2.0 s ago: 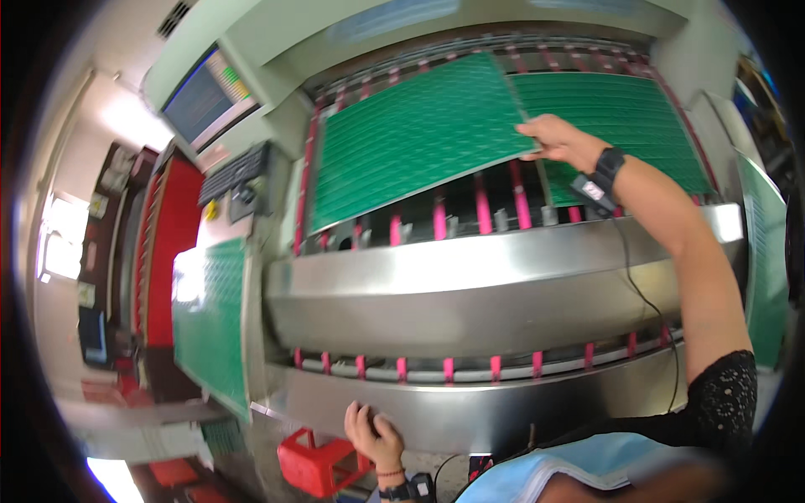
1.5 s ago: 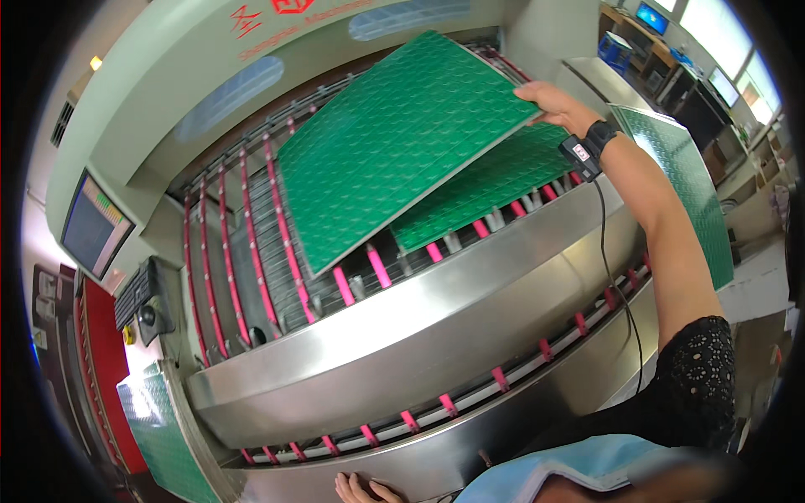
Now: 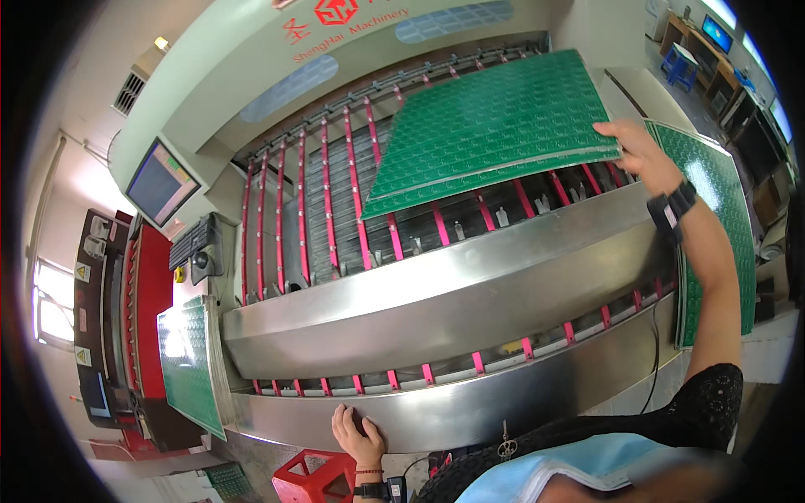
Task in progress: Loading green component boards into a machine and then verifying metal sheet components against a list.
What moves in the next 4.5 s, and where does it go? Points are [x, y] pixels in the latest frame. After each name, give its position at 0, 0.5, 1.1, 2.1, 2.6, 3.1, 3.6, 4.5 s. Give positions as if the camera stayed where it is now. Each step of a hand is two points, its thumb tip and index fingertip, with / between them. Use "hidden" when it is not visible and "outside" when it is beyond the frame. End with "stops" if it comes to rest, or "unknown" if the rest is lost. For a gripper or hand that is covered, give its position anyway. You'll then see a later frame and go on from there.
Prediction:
green circuit board panel: [491, 126] [515, 262] [571, 356] [717, 326] [711, 234] stops
green circuit board panel: [488, 136] [500, 307] [561, 344] [707, 326] hidden hidden hidden hidden
left hand: [365, 421]/[351, 410] [374, 419]/[365, 403] [414, 383]/[431, 372] [668, 305]/[654, 306] [590, 387]/[585, 380] [472, 451]/[476, 441] [335, 498]/[339, 491] [250, 476]/[253, 472]
right hand: [597, 126]/[588, 125] [636, 362]/[625, 345] outside/[592, 484] [674, 419]/[680, 404] [693, 330]/[678, 335] [682, 327]/[672, 348] [375, 474]/[381, 471] [239, 405]/[246, 409]

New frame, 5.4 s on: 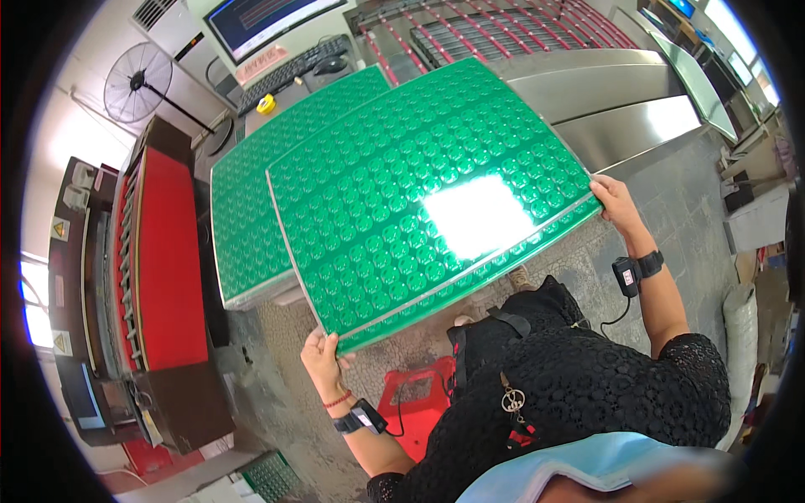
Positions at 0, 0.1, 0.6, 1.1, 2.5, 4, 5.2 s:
green circuit board panel: [421, 195] [427, 190] [476, 144] [550, 37] [471, 51] stops
green circuit board panel: [428, 207] [433, 203] [494, 145] [551, 51] [475, 55] [472, 54] [477, 49]
left hand: [335, 335]/[329, 323] [333, 332]/[336, 326] [395, 308]/[405, 295] [489, 57]/[497, 70] [431, 99]/[400, 109] [452, 97]/[428, 72] [466, 93]/[432, 70]
right hand: [594, 181]/[585, 180] [591, 179]/[584, 181] [605, 113]/[601, 119] [654, 63]/[650, 70] [564, 60]/[556, 53] [558, 60]/[550, 57] [523, 66]/[511, 69]

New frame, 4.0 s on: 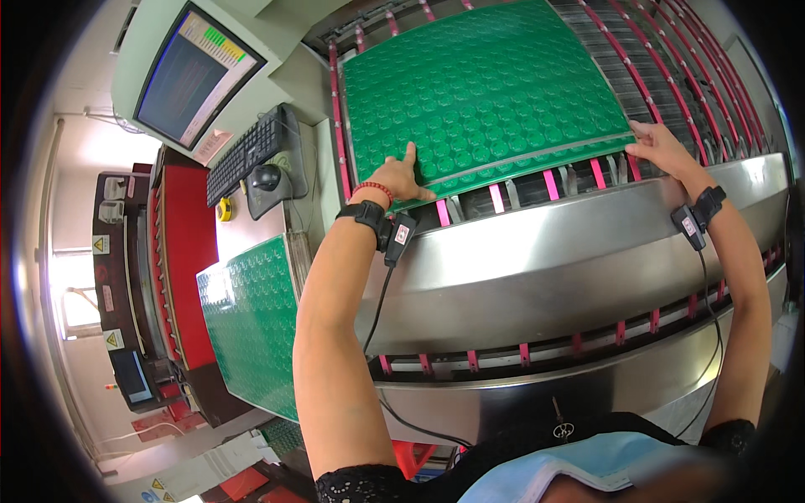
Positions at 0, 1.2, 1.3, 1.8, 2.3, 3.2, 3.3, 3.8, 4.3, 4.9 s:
green circuit board panel: [478, 94] [469, 97] [469, 99] [469, 98] [482, 95] [484, 92] [487, 88] [489, 89] [485, 87] [637, 54]
left hand: [428, 206]/[405, 147] [453, 195]/[412, 141] [456, 193]/[414, 139] [454, 198]/[418, 140] [446, 197]/[409, 138] [437, 203]/[408, 144] [434, 208]/[412, 155] [487, 292]/[452, 217] [483, 293]/[453, 214] [507, 282]/[474, 222]
right hand: [626, 147]/[618, 126] [553, 165]/[533, 162] [549, 169]/[529, 169] [574, 157]/[551, 169] [584, 164]/[590, 161] [632, 149]/[619, 148] [633, 137]/[620, 127] [626, 147]/[631, 132] [619, 91]/[621, 89] [731, 62]/[730, 64]

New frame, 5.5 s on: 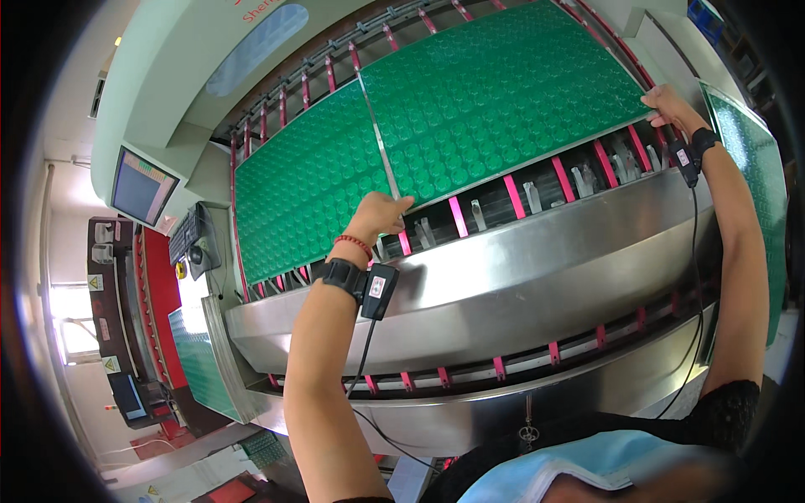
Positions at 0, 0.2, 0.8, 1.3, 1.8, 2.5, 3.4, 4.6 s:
green circuit board panel: [497, 98] [499, 100] [509, 105] [513, 110] [515, 114] [519, 113] [517, 102] [513, 102]
left hand: [412, 199]/[400, 209] [428, 199]/[413, 214] [450, 196]/[416, 201] [453, 198]/[409, 194] [460, 201]/[415, 205] [450, 203]/[409, 209] [506, 184]/[477, 128] [505, 190]/[475, 128]
right hand: [643, 97]/[645, 98] [648, 99]/[651, 102] [656, 105]/[661, 109] [659, 110]/[665, 114] [661, 113]/[667, 118] [661, 117]/[666, 121] [661, 122]/[668, 125] [625, 152]/[627, 149]

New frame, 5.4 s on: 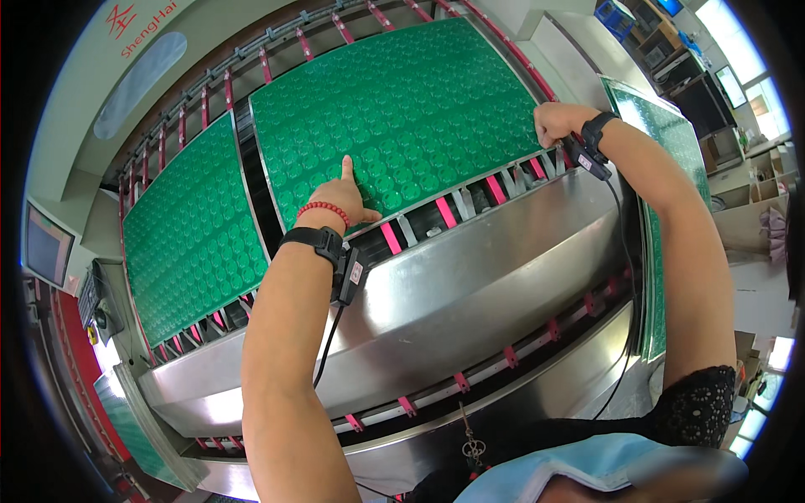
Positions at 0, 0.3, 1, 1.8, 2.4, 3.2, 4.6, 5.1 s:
green circuit board panel: [392, 123] [389, 124] [364, 131] [364, 131] [364, 131] [364, 131] [364, 131] hidden
left hand: [377, 222]/[343, 158] [376, 222]/[340, 159] [362, 222]/[334, 179] [288, 484]/[255, 446] [241, 496]/[244, 486] [196, 462]/[200, 453] [330, 484]/[327, 481] outside
right hand: [549, 144]/[553, 142] [506, 148]/[505, 148] [493, 158]/[490, 159] [441, 175]/[437, 177] [474, 402]/[464, 375] [436, 482]/[429, 459] [445, 441]/[439, 430] [419, 434]/[427, 432]

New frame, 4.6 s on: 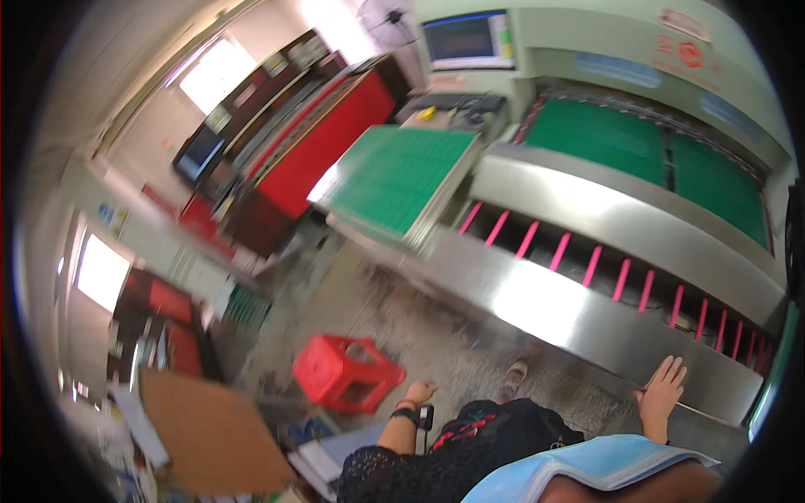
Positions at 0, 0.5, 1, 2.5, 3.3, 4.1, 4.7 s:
white printed paper list: [138, 425] [138, 425] [138, 425] [138, 425] [162, 434] [170, 430] [175, 439]
left hand: [438, 388]/[433, 386] [409, 457]/[408, 460] [382, 465]/[390, 466] [175, 468]/[167, 476] [183, 432]/[171, 435] [189, 444]/[181, 447] [200, 445]/[196, 450]
right hand: [639, 396]/[672, 357] [646, 365]/[650, 368] [492, 366]/[484, 339] [316, 329]/[310, 323] [309, 338]/[304, 330] [313, 338]/[309, 332] [318, 336]/[314, 329]

